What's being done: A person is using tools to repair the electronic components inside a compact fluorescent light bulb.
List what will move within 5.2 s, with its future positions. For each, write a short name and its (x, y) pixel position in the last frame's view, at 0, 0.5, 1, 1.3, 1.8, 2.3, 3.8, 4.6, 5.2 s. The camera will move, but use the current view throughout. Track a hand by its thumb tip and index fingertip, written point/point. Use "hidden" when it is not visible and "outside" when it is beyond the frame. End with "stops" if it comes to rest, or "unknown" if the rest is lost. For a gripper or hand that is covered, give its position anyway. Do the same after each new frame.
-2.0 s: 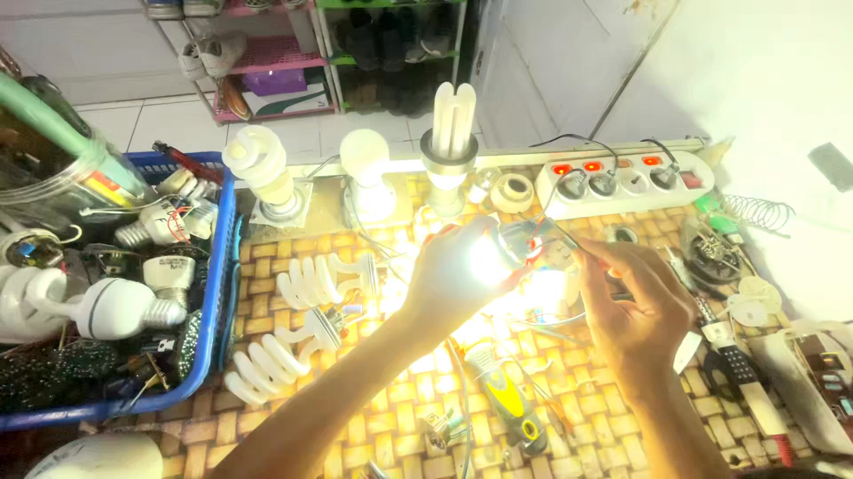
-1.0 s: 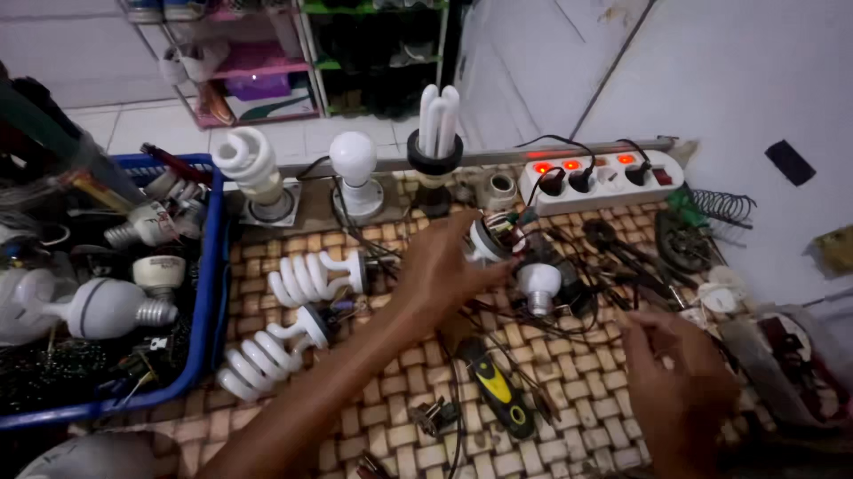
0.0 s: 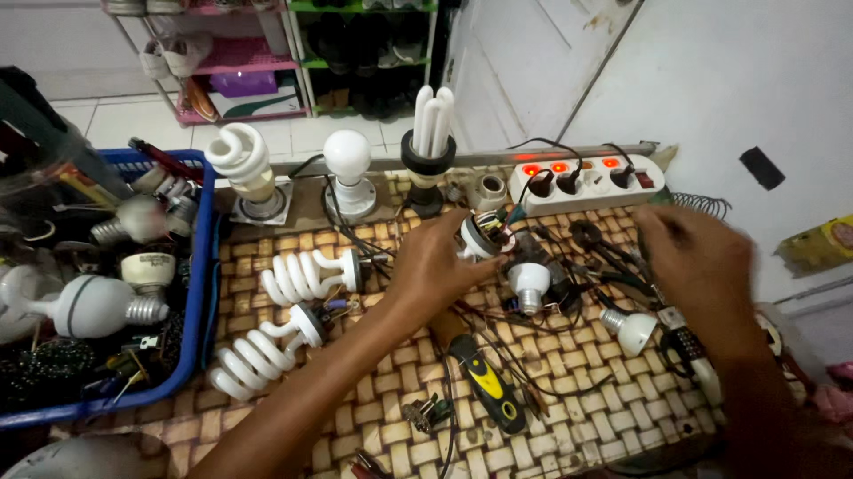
spiral CFL bulb with exposed circuit and teal capacitor: (473, 237) (471, 239) (469, 237) (461, 227) (456, 221) (464, 229) (473, 232) stops
black power plug with cord: (568, 182) (578, 171) (584, 226) hidden hidden hidden hidden hidden hidden
left hand: (498, 262)/(470, 209) (496, 271)/(473, 221) (496, 254)/(470, 202) (501, 246)/(465, 194) (490, 231)/(469, 195) (498, 236)/(467, 202) (499, 238)/(478, 208) (498, 238)/(473, 212) (505, 235)/(473, 211)
right hand: (643, 218)/(645, 210) (586, 165)/(591, 171) (602, 203)/(600, 197) (535, 224)/(527, 207) (517, 211)/(509, 193) (535, 225)/(523, 218) (519, 214)/(517, 197) (512, 218)/(509, 202) (512, 214)/(504, 200)

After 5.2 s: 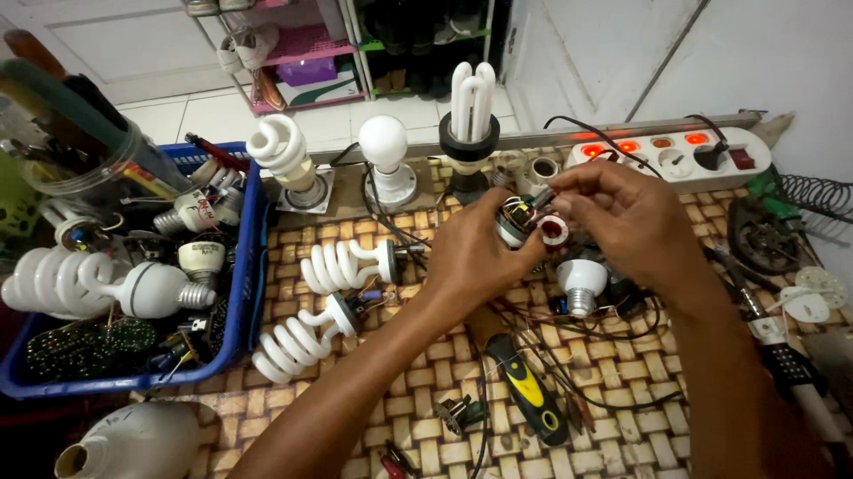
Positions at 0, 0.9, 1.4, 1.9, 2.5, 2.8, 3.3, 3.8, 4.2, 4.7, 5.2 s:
spiral CFL bulb with exposed circuit and teal capacitor: (510, 224) (516, 228) (517, 236) (457, 229) (331, 215) (333, 214) (332, 215) (339, 221) (304, 238) stops
spiral CFL bulb with exposed circuit and purple capacitor: (307, 339) (307, 339) (307, 339) (307, 339) (307, 339) (307, 339) (305, 336) (410, 260) (507, 220) (503, 231) (506, 243)
left hand: (549, 227)/(515, 199) (551, 237)/(520, 200) (544, 258)/(525, 218) (469, 261)/(469, 223) (356, 242)/(335, 194) (360, 243)/(333, 200) (359, 234)/(325, 214) (338, 224)/(324, 204) (510, 261)/(518, 176) (529, 254)/(518, 193) (552, 270)/(528, 208)
right hand: (558, 204)/(551, 188) (567, 192)/(559, 193) (556, 201)/(556, 201) (548, 211)/(545, 202) (414, 302)/(397, 245) (399, 292)/(381, 237) (353, 338)/(339, 310) (447, 294)/(436, 237) (507, 251)/(523, 181) (556, 212)/(543, 195) (546, 236)/(543, 211)

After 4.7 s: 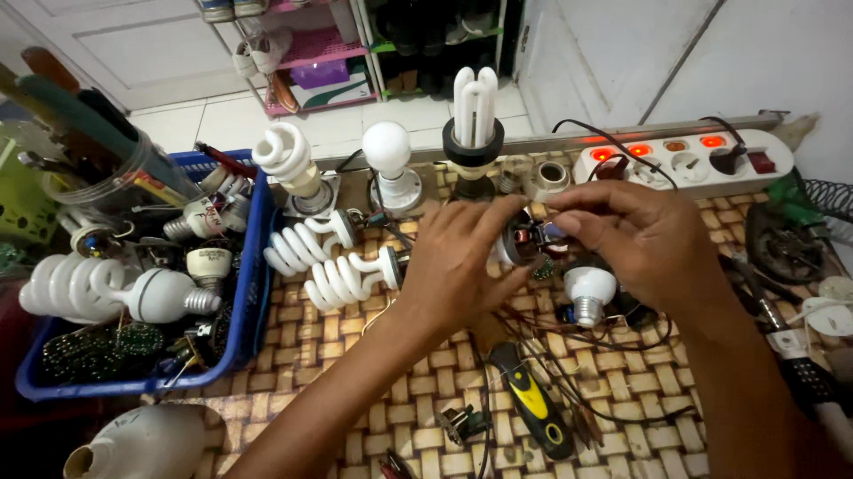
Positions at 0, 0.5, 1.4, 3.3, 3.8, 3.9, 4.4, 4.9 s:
spiral CFL bulb with exposed circuit and purple capacitor: (507, 239) (509, 252) (495, 241) (540, 280) stops
black-handled needle-nose pliers: (703, 303) (703, 303) (703, 303) (711, 330) (595, 353) (591, 350) stops
left hand: (535, 262)/(523, 201) (557, 279)/(533, 216) (534, 255)/(508, 208) (585, 294)/(570, 249) (583, 288)/(563, 246) (579, 290)/(562, 244) (593, 296)/(569, 251) (595, 299)/(571, 256)
right hand: (561, 221)/(548, 203) (550, 245)/(547, 219) (662, 324)/(665, 307) (739, 323)/(718, 330) (613, 365)/(589, 388) (616, 364)/(604, 401) (626, 355)/(613, 403) (626, 360)/(632, 413)

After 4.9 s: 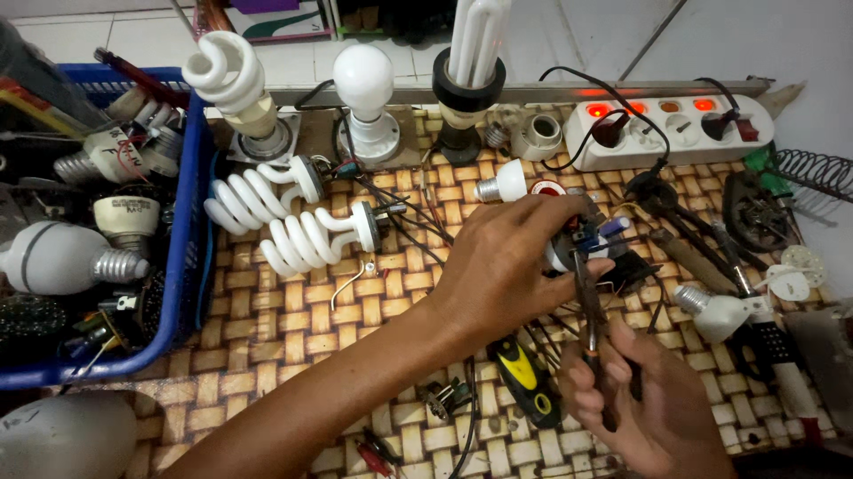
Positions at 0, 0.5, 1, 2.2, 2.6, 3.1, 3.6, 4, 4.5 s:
spiral CFL bulb with exposed circuit and purple capacitor: (554, 247) (555, 251) (559, 260) (556, 264) (558, 262) (553, 259) (555, 259) (549, 256) (544, 252)
black-handled needle-nose pliers: (590, 313) (593, 314) (614, 315) (624, 314) (615, 313) (619, 307) (617, 304) (610, 295) (618, 284)
left hand: (610, 264)/(585, 216) (613, 267)/(590, 220) (604, 273)/(595, 224) (595, 281)/(604, 230) (583, 276)/(585, 224) (581, 274)/(595, 224) (580, 277)/(587, 223) (570, 269)/(557, 232) (572, 268)/(571, 223)
right hand: (617, 326)/(621, 378) (618, 326)/(631, 381) (641, 326)/(663, 373) (653, 324)/(675, 368) (636, 327)/(651, 369) (642, 309)/(650, 349) (631, 316)/(613, 360) (616, 320)/(634, 333) (621, 308)/(630, 320)

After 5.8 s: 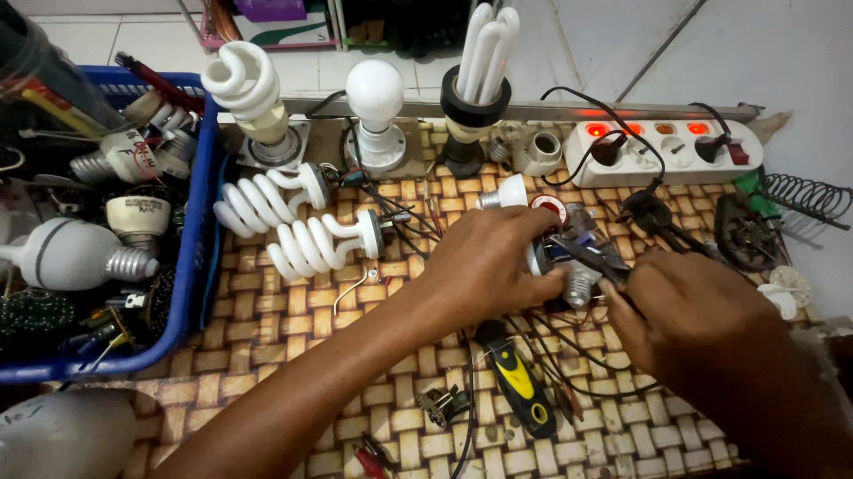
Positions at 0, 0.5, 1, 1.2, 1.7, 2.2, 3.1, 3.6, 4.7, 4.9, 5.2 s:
spiral CFL bulb with exposed circuit and purple capacitor: (534, 254) (529, 249) (517, 228) (520, 231) (540, 247) (543, 243) (527, 226) (529, 236) (539, 249) (539, 251) (542, 259)
black-handled needle-nose pliers: (606, 267) (603, 271) (602, 255) (600, 253) (634, 271) (632, 260) (674, 227) (571, 219) (613, 289) (619, 292) (624, 299)
left hand: (563, 273)/(551, 236) (555, 267)/(555, 225) (551, 245)/(545, 208) (558, 252)/(549, 218) (579, 266)/(565, 221) (578, 260)/(565, 222) (554, 236)/(534, 197) (557, 244)/(539, 207) (564, 264)/(550, 225) (562, 268)/(556, 227) (564, 280)/(552, 236)
right hand: (611, 293)/(647, 311) (603, 297)/(643, 318) (613, 285)/(639, 295) (612, 277)/(644, 294) (637, 295)/(641, 289) (638, 271)/(644, 271) (654, 251)/(649, 237) (561, 234)/(570, 222) (615, 310)/(630, 304) (622, 323)/(628, 320) (630, 328)/(632, 316)

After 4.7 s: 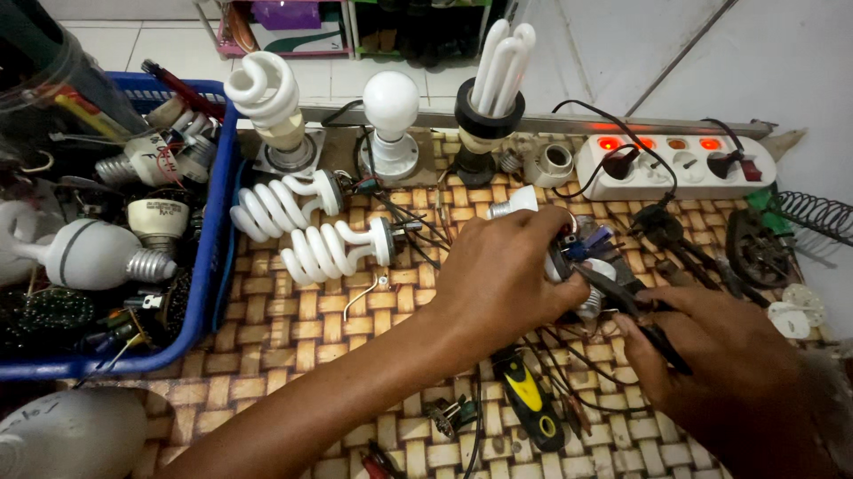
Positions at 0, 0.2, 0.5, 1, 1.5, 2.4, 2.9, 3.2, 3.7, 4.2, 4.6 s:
spiral CFL bulb with exposed circuit and purple capacitor: (550, 261) (551, 263) (553, 270) (556, 282) (554, 280) (558, 283) (556, 281) (558, 280) (546, 270) (552, 271) (554, 273)
black-handled needle-nose pliers: (624, 302) (630, 306) (635, 313) (637, 323) (639, 321) (639, 330) (637, 336) (642, 336) (684, 319) (636, 313) (635, 314)
left hand: (576, 276)/(562, 237) (574, 280)/(568, 239) (576, 292)/(564, 247) (574, 311)/(591, 252) (576, 309)/(589, 259) (580, 310)/(592, 259) (571, 308)/(579, 273) (579, 303)/(594, 269) (580, 289)/(597, 248) (582, 302)/(600, 256) (583, 302)/(599, 257)
right hand: (626, 324)/(641, 318) (633, 336)/(638, 334) (640, 342)/(642, 330) (653, 330)/(676, 388) (651, 359)/(655, 332) (644, 357)/(664, 342) (640, 338)/(679, 402) (650, 332)/(708, 390) (710, 345)/(714, 374) (643, 350)/(652, 322) (641, 348)/(654, 318)

